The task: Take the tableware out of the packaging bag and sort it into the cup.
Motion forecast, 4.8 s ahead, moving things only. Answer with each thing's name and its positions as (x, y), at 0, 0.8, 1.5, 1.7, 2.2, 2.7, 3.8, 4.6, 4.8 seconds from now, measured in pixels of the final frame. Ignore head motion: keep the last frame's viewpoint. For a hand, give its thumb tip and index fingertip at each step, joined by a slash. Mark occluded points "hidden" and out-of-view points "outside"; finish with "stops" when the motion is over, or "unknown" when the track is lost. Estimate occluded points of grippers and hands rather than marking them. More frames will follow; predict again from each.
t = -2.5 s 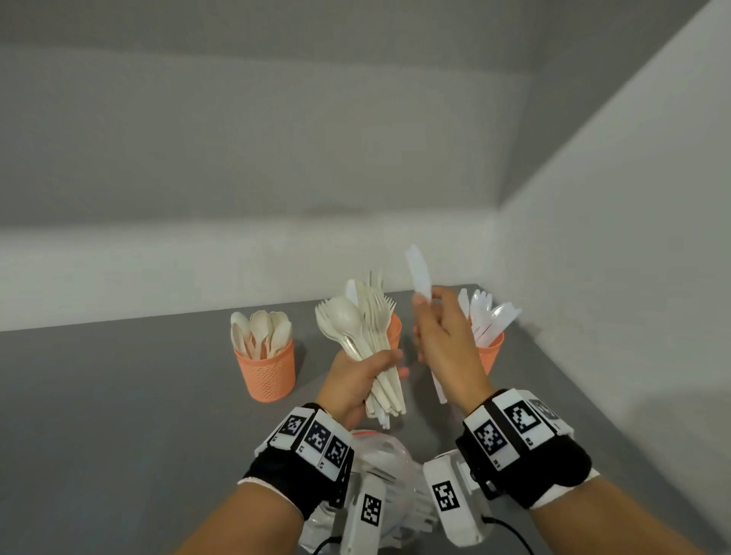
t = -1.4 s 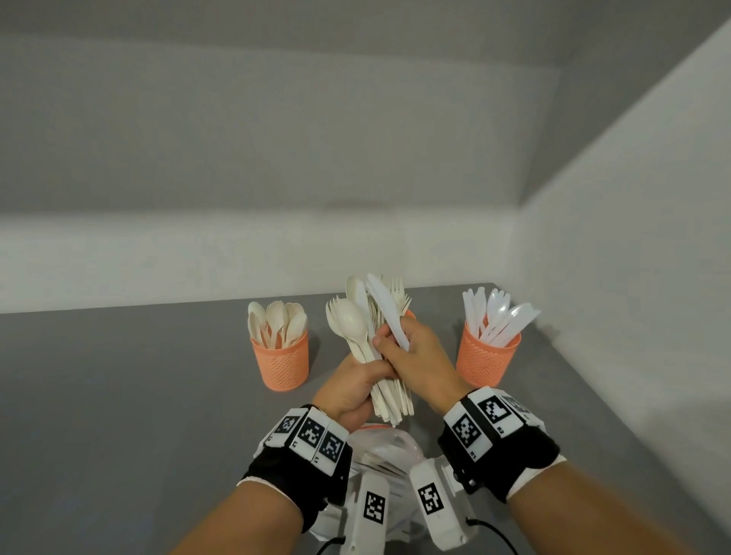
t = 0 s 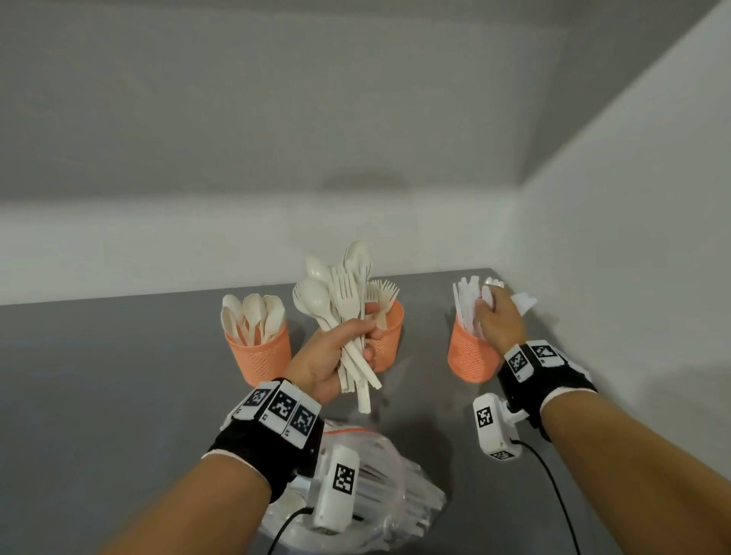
bunch of mixed plastic cutlery: (343, 320) (328, 314) (340, 314) (339, 315) (345, 306) (345, 304) (322, 324) (325, 320) (327, 319)
few white plastic knives: hidden (352, 299) (373, 303) (382, 309) (499, 251) hidden hidden hidden hidden
left hand: (377, 322)/(380, 308) (359, 305)/(384, 307) (375, 324)/(385, 308) (372, 315)/(391, 315) (373, 304)/(379, 312) (377, 308)/(388, 310) (352, 345)/(366, 312) (356, 326)/(364, 305) (358, 320)/(369, 300)
right hand: (478, 300)/(476, 293) (353, 303)/(353, 307) (364, 296)/(359, 310) (369, 302)/(365, 301) (500, 232)/(497, 248) (415, 259)/(409, 256) (320, 315)/(326, 321) (329, 299)/(341, 316) (344, 294)/(340, 303)

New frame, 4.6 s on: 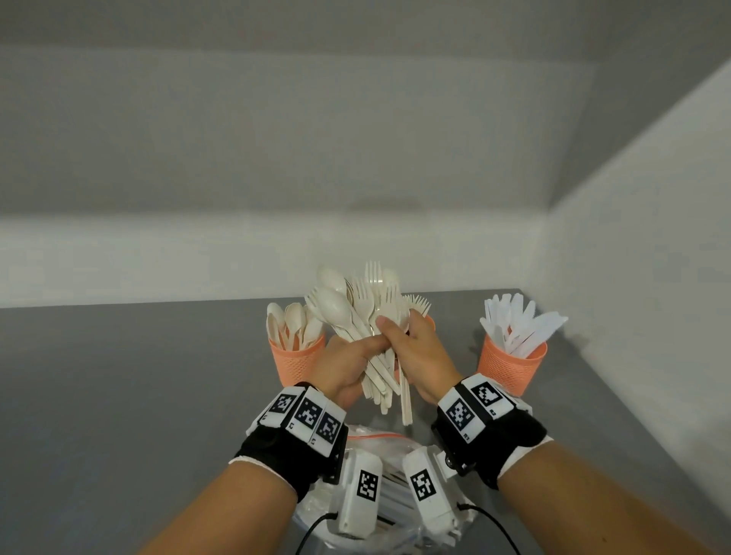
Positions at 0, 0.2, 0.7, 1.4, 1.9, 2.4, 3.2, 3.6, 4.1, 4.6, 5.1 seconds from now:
bunch of mixed plastic cutlery: (365, 330) (367, 328) (362, 320) (347, 301) (344, 300) (333, 290) (338, 290) (342, 291) (337, 315) (348, 331) (352, 333)
bunch of cream plastic forks: (399, 334) (408, 333) (411, 314) (395, 301) (394, 301) (431, 243) (400, 312) hidden hidden hidden hidden
few cream plastic forks: hidden hidden hidden hidden hidden hidden hidden hidden (362, 308) (367, 325) (375, 324)
left hand: (394, 336)/(401, 317) (397, 330)/(406, 313) (396, 342)/(406, 316) (377, 300)/(394, 301) (377, 291)/(395, 293) (359, 285)/(365, 284) (365, 291)/(374, 282) (365, 306)/(378, 292) (366, 325)/(377, 313) (386, 342)/(392, 339) (386, 344)/(397, 340)
right hand: (372, 309)/(379, 326) (384, 306)/(378, 315) (371, 311)/(381, 314) (374, 289)/(370, 296) (377, 280)/(368, 291) (429, 238)/(423, 231) (404, 275)/(398, 275) (352, 277)/(355, 280) (362, 283)/(356, 282) (360, 297)/(357, 306) (375, 295)/(369, 317)

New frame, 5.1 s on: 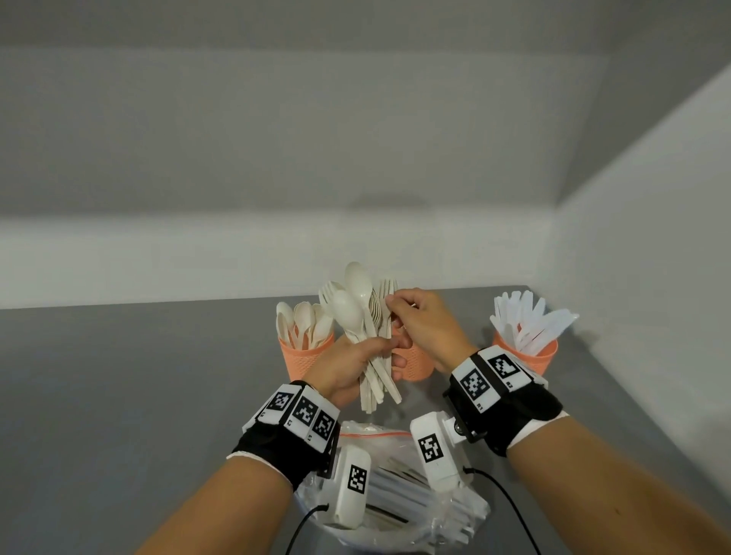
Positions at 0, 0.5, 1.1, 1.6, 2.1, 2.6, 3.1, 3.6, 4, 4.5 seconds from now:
bunch of mixed plastic cutlery: (364, 330) (365, 324) (377, 317) (364, 314) (356, 315) (346, 316) (331, 320) (327, 325) (368, 318) (335, 288)
few cream plastic forks: (387, 320) (417, 292) (394, 298) (449, 279) (430, 302) hidden hidden hidden hidden hidden
cream plastic spoon: hidden hidden hidden hidden (373, 318) (368, 315) (397, 293) (374, 302) hidden hidden
left hand: (399, 340)/(409, 336) (402, 320)/(403, 330) (408, 341)/(404, 304) (386, 309)/(393, 318) (373, 312)/(384, 310) (367, 314)/(381, 310) (364, 326)/(375, 323) (359, 331)/(376, 324) (385, 349)/(374, 313) (330, 349)/(268, 304)
right hand: (387, 291)/(382, 313) (430, 246)/(404, 250) (379, 297)/(389, 304) (438, 259)/(433, 252) (421, 280)/(430, 269) (357, 297)/(352, 312) (372, 276)/(371, 289) (341, 299)/(342, 307) (351, 302)/(355, 312) (313, 282)/(324, 276)

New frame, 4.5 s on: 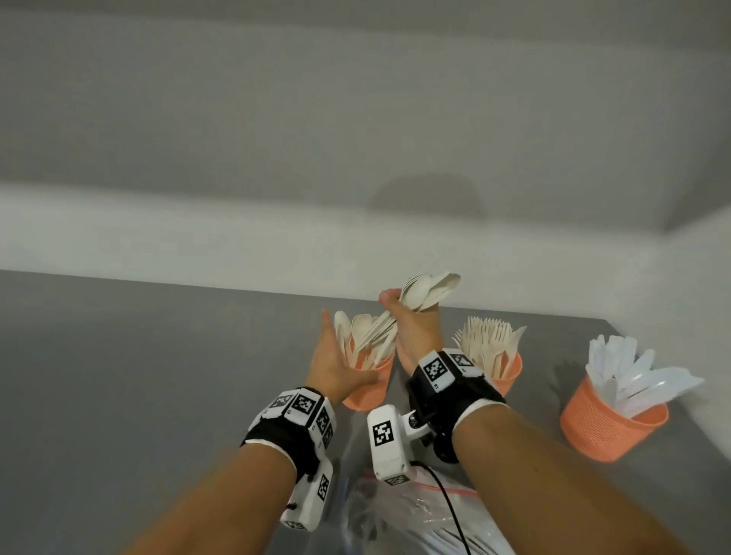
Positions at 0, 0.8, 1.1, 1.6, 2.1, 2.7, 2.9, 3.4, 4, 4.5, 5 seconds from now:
clear plastic zip bag: (420, 517) (420, 517) (447, 548) (445, 476) (445, 495) (430, 498) (429, 507) (442, 505) (472, 530) stops
bunch of mixed plastic cutlery: (405, 309) (367, 343) hidden hidden hidden hidden hidden hidden hidden hidden hidden
handful of plastic spoons, forks and knives: hidden hidden hidden (431, 479) (431, 497) (439, 502) (451, 485) (501, 444) (523, 430) (474, 400) (486, 402)
left hand: (390, 375)/(323, 312) (352, 366)/(317, 329) (418, 521)/(415, 520) (392, 506)/(408, 406) (398, 535)/(400, 427) (363, 517)/(390, 462) (386, 503)/(398, 460) (383, 501)/(388, 438) (553, 464)/(540, 429) (510, 430)/(517, 415) (537, 439)/(530, 399)
right hand: (380, 297)/(392, 291) (399, 310)/(396, 300) (427, 477)/(422, 489) (450, 534)/(457, 487) outside/(452, 495) outside/(445, 479) (453, 546)/(446, 474) (468, 465)/(477, 425) (494, 441)/(491, 415) (490, 384)/(518, 367) (508, 392)/(503, 391)

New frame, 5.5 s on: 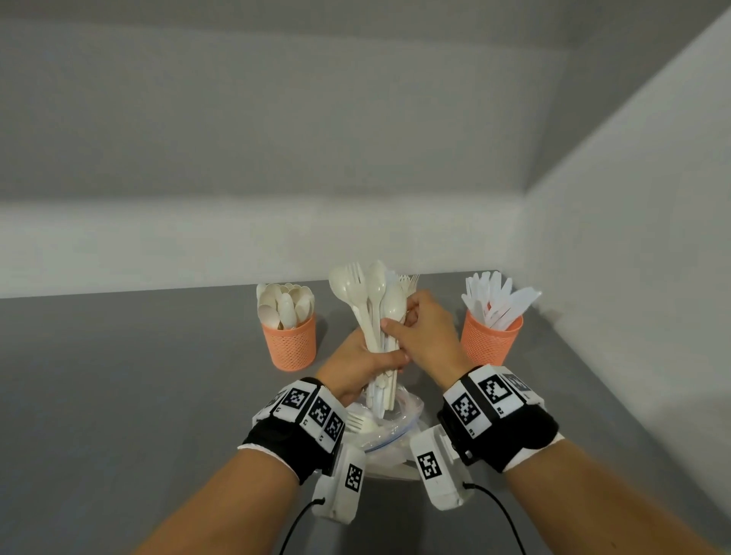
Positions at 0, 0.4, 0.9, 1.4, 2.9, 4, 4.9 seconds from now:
handful of plastic spoons, forks and knives: (377, 326) (355, 319) (359, 308) (350, 294) (393, 311) (399, 313) (379, 319)
bunch of white plastic knives: hidden (377, 320) (404, 321) (483, 266) hidden hidden hidden
white plastic knife: hidden hidden (370, 301) hidden (406, 299) (499, 305) hidden
cream plastic fork: hidden hidden hidden (343, 293) (378, 296) (384, 297) (360, 304)
left hand: (413, 356)/(414, 326) (395, 343)/(398, 336) (393, 324)/(404, 317) (385, 308)/(392, 304) (417, 313)/(427, 315) (421, 318)/(429, 329) (383, 361)/(418, 348)
right hand: (383, 315)/(398, 308) (388, 303)/(392, 296) (401, 301)/(385, 297) (483, 254)/(475, 252) (420, 274)/(425, 256) (501, 310)/(498, 297) (362, 306)/(361, 327)

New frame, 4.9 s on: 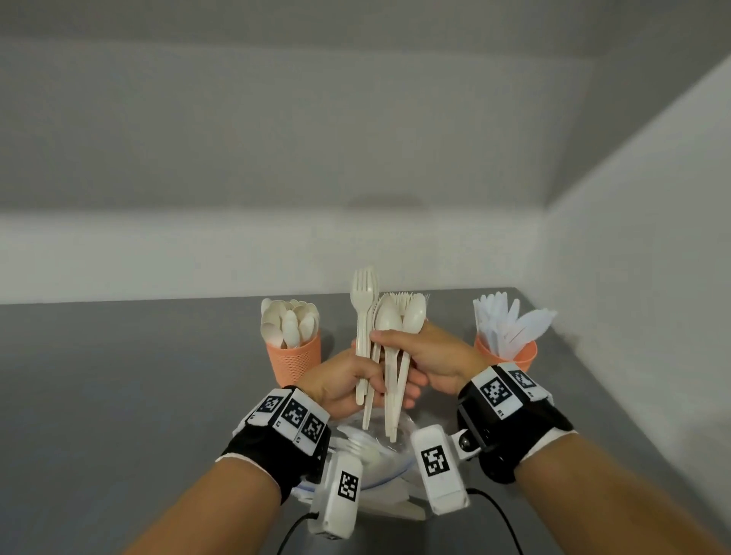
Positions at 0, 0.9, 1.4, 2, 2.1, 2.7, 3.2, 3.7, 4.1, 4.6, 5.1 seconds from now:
clear plastic zip bag: (384, 467) (384, 467) (384, 467) (384, 467) (384, 467) (384, 467) (384, 467) (384, 467) (384, 467) (364, 453) (378, 450)
handful of plastic spoons, forks and knives: (383, 346) (362, 342) (350, 315) (332, 314) (334, 314) (350, 294) (296, 277) (285, 311) (276, 326) (290, 329) (290, 329)
cream plastic fork: (362, 330) (346, 329) (366, 303) (434, 267) (424, 288) hidden hidden hidden hidden hidden hidden
left hand: (385, 392)/(423, 379) (376, 386)/(385, 376) (377, 342)/(381, 333) (348, 316)/(353, 318) (349, 320)/(352, 314) (357, 330)/(352, 295) (306, 338)/(270, 296) (306, 336)/(270, 298) (307, 344)/(263, 299) (316, 379)/(317, 387) (325, 467)/(335, 405)
right hand: (364, 332)/(364, 352) (346, 322)/(393, 276) (348, 286)/(358, 298) (444, 235)/(436, 235) (430, 257)/(426, 255) (335, 269)/(356, 246) (290, 254)/(305, 228) (271, 310)/(286, 293) (277, 318)/(267, 300) (334, 386)/(337, 400) (362, 486)/(370, 432)

